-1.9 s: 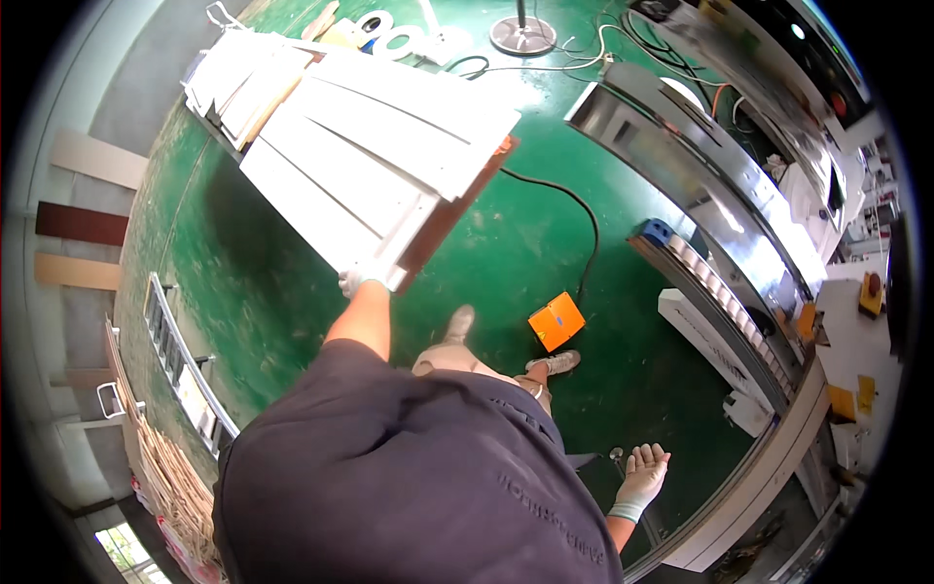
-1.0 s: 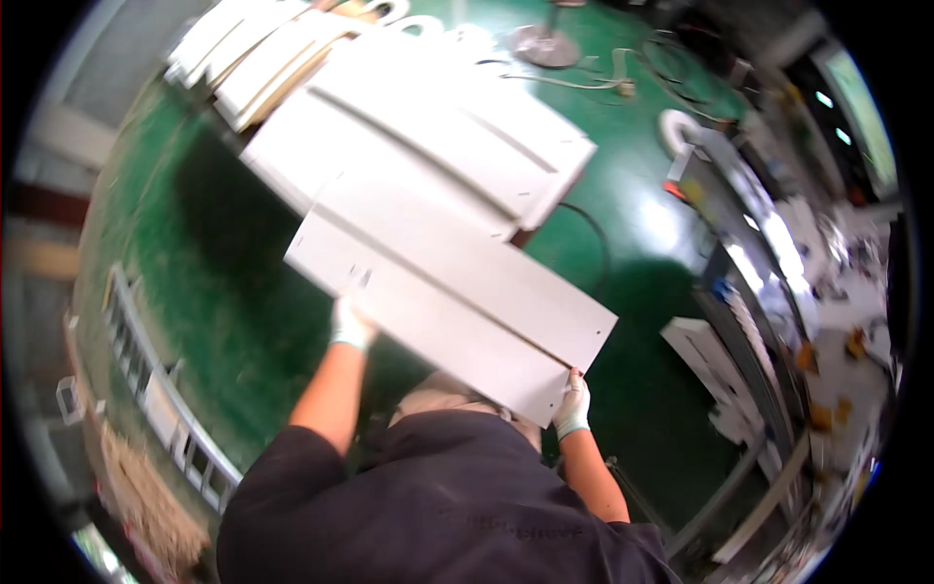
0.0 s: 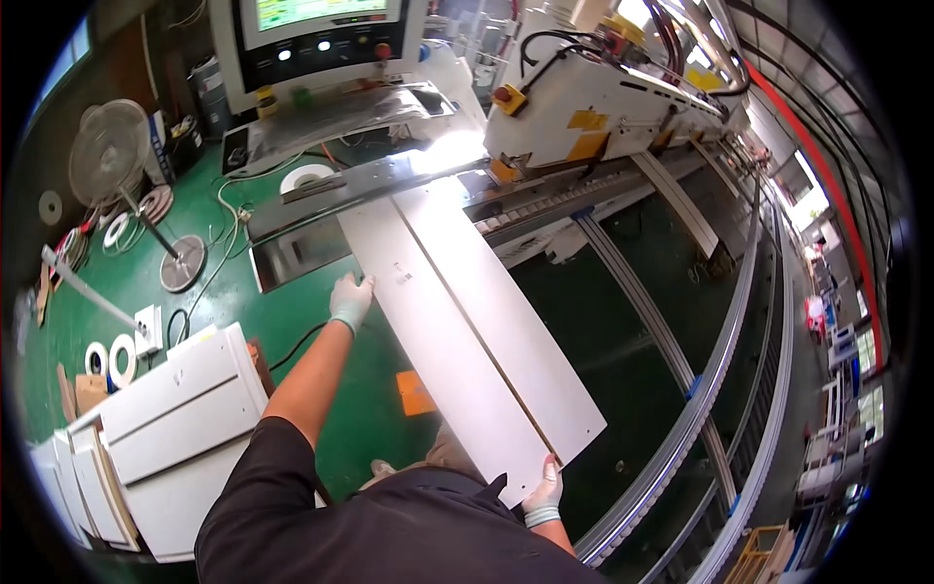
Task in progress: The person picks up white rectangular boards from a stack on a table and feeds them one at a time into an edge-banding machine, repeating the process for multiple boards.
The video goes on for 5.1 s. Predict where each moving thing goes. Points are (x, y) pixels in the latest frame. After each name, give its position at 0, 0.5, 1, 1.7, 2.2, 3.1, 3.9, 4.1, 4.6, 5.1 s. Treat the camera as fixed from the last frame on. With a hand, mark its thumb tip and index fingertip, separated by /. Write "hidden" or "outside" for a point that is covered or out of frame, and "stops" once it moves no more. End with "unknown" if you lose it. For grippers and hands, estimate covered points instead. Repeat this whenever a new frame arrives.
white board with centre groove: (470, 328) (472, 313) (516, 297) (673, 191) (673, 191) (673, 191) (673, 191) (673, 191) (673, 191) hidden
long white board with edge groove: (190, 499) (190, 499) (190, 499) (190, 499) (217, 512) (345, 363) (506, 258) (531, 237) (570, 222) (583, 238)
left hand: (365, 276)/(354, 278) (384, 245)/(382, 262) (451, 218)/(452, 232) (297, 471)/(286, 479) (311, 511)/(316, 505) (291, 381)/(301, 376) (389, 246)/(376, 257) (403, 235)/(401, 254) (471, 210)/(469, 227) (430, 286)/(415, 266)
right hand: (552, 456)/(539, 449) (580, 411)/(574, 407) (622, 376)/(611, 372) (522, 320)/(514, 318) (319, 453)/(327, 447) (571, 410)/(553, 403) (600, 440)/(584, 441) (612, 427)/(597, 429) (649, 382)/(634, 385) (630, 326)/(625, 327)

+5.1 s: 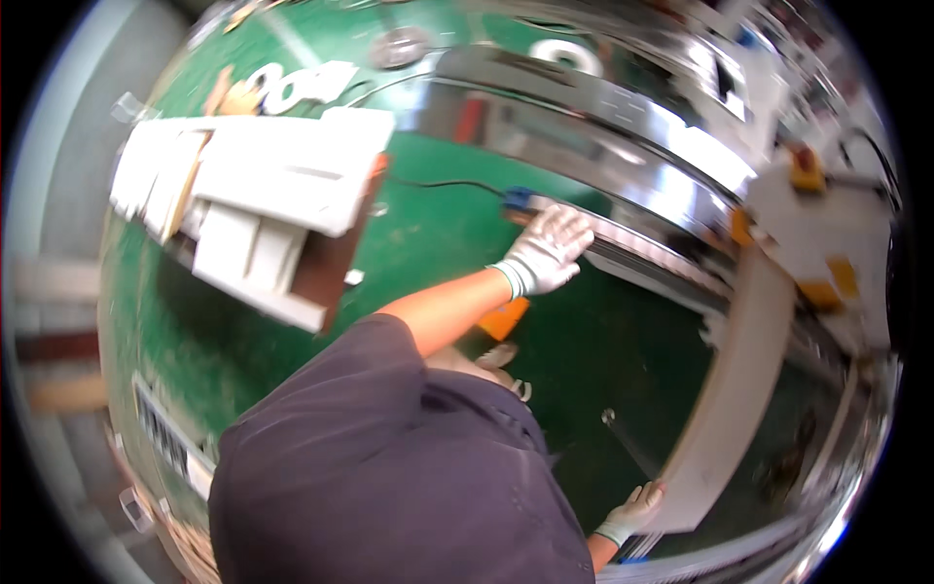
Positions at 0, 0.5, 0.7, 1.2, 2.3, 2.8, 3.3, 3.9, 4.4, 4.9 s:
long white board with edge groove: (730, 394) (618, 419) (618, 419) (618, 419) (618, 419) (618, 419) (618, 419) hidden hidden hidden
white board with centre groove: (285, 172) (277, 181) (277, 177) (267, 182) (308, 272) (454, 296) (606, 324) (773, 320) (756, 380) (709, 405)
left hand: (577, 266)/(584, 233) (339, 230)/(344, 237) (343, 224)/(349, 231) (342, 232)/(329, 236) (288, 270)/(307, 264) (463, 234)/(477, 242) (557, 203)/(541, 192) (638, 222)/(625, 234) (695, 266)/(681, 260) (398, 232)/(386, 231)
right hand: (662, 490)/(663, 481) (549, 375)/(549, 367) (468, 326)/(475, 322) (449, 333)/(459, 329) (496, 343)/(491, 350) (526, 499)/(530, 479) (516, 500)/(517, 481) (586, 509)/(582, 497) (648, 516)/(643, 502) (599, 440)/(583, 428)

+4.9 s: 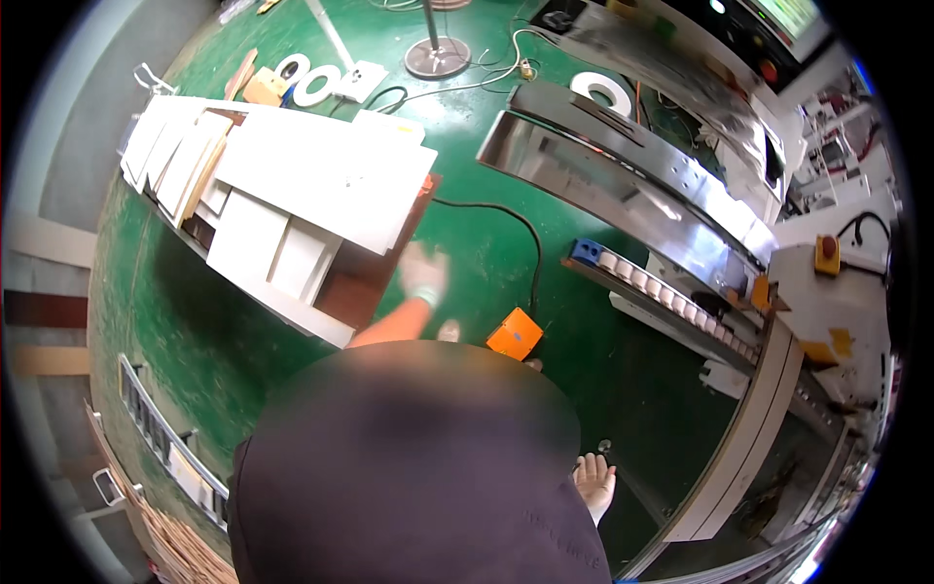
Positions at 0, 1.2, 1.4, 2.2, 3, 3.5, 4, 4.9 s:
plain long white board: (324, 175) (414, 285) (489, 279) (636, 376) (749, 377) (751, 424) (695, 448) (695, 448)
long white board with edge groove: hidden (318, 168) (318, 168) (318, 168) (318, 168) (318, 168) (318, 168) (405, 256)
left hand: (437, 257)/(423, 253) (339, 284)/(363, 281) (420, 291)/(443, 299) (608, 241)/(593, 226) (680, 271)/(665, 284) (717, 305)/(710, 292) (381, 242)/(381, 248) (332, 313)/(327, 312)
right hand: (618, 469)/(602, 457) (598, 416)/(583, 400) (604, 501)/(597, 482) (533, 542)/(531, 523) (595, 549)/(587, 541) (637, 545)/(629, 538) (599, 487)/(591, 482) (513, 342)/(507, 339)

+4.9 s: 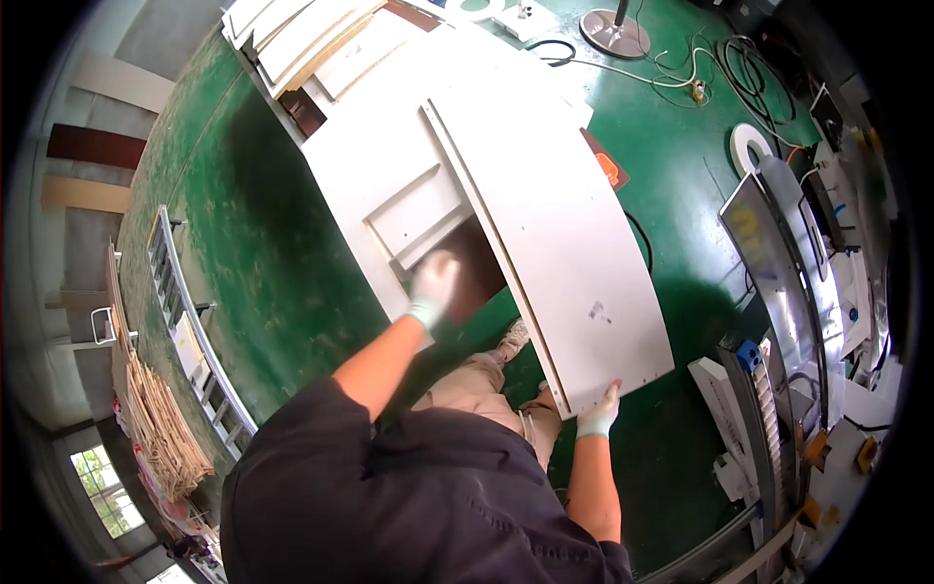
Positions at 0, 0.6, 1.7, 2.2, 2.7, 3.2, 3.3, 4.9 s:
long white board with edge groove: (555, 241) (596, 300) (693, 466) (759, 500) (777, 528) (731, 547) (735, 547) outside
L-shaped white board: (358, 168) (366, 162) (398, 139) (398, 139) (398, 139) (398, 139) (398, 139) (543, 288)
left hand: (448, 267)/(440, 262) (412, 251)/(400, 258) (764, 347)/(761, 323) (772, 383)/(790, 366) (780, 431)/(787, 430) (781, 458)/(787, 451) (773, 457)/(780, 448) (468, 263)/(480, 256)
right hand: (619, 382)/(610, 372) (642, 473)/(629, 463) (514, 559)/(517, 538) (531, 576)/(533, 557) outside/(554, 576) outside outside (620, 512)/(618, 507)

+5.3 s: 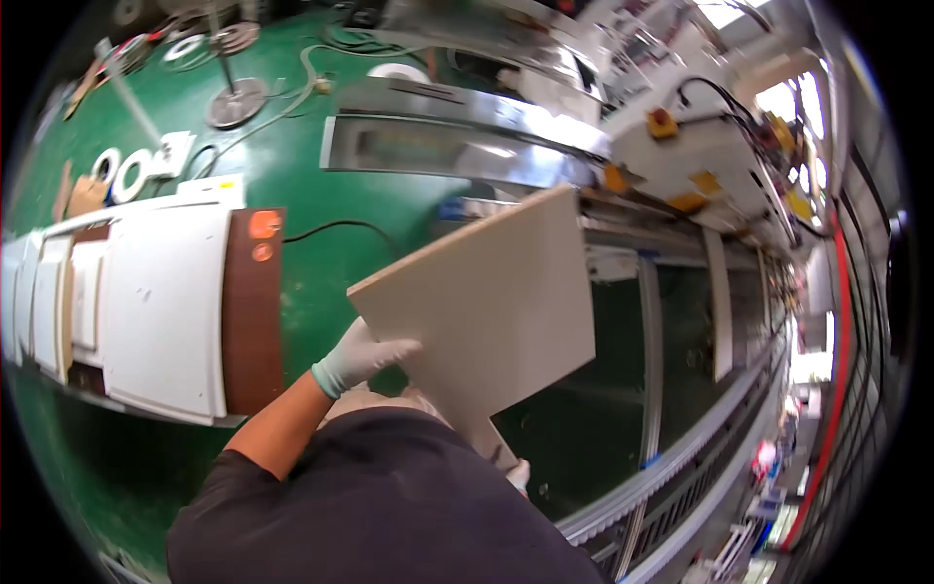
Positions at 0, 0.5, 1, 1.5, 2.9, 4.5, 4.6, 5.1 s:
L-shaped white board: (482, 314) (527, 250) (526, 216) (576, 228) (718, 275) stops
wide white board with edge groove: (165, 310) (165, 310) (165, 310) (165, 310) (162, 318) (339, 276) (393, 265) (517, 222)
left hand: (414, 343)/(418, 318) (482, 234)/(484, 233) (482, 234)/(489, 249) (550, 244)/(541, 264) (213, 407)/(221, 406) (215, 326)/(229, 331) (243, 295)/(260, 299) (324, 243)/(342, 249)
right hand: (528, 456)/(512, 450) (533, 454)/(520, 451) (524, 423)/(511, 419) (589, 408)/(580, 407) (515, 352)/(502, 364) (531, 299)/(509, 298) (582, 303)/(560, 298) (490, 292)/(476, 286)

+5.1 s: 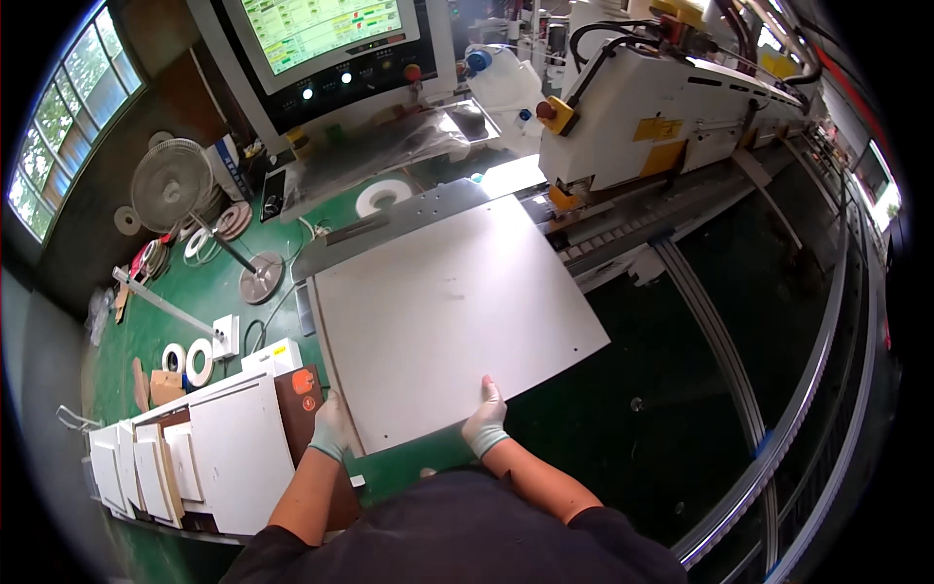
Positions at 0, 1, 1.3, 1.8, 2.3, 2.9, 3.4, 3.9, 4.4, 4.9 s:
wide white board with edge groove: (452, 318) (562, 278) (751, 209) (751, 209) (751, 209) (751, 209) (751, 209) (751, 209) (751, 209) hidden
wide white board with edge groove: (241, 456) (241, 456) (241, 456) (242, 483) (288, 535) (264, 511) (360, 416) (444, 351) (539, 308) (566, 306)
left hand: (334, 387)/(355, 385) (371, 446)/(374, 452) (324, 528)/(333, 530) (327, 519)/(333, 519) outside outside (290, 496)/(306, 501) (334, 455)/(350, 459) (460, 420)/(467, 432) (366, 489)/(374, 494)
right hand: (491, 376)/(483, 373) (601, 318)/(585, 319) (459, 384)/(449, 395) (392, 464)/(398, 461) (362, 461)/(360, 443) (365, 446)/(381, 456) (529, 379)/(516, 389) (549, 400)/(536, 392) (658, 345)/(640, 334) (599, 373)/(581, 370)

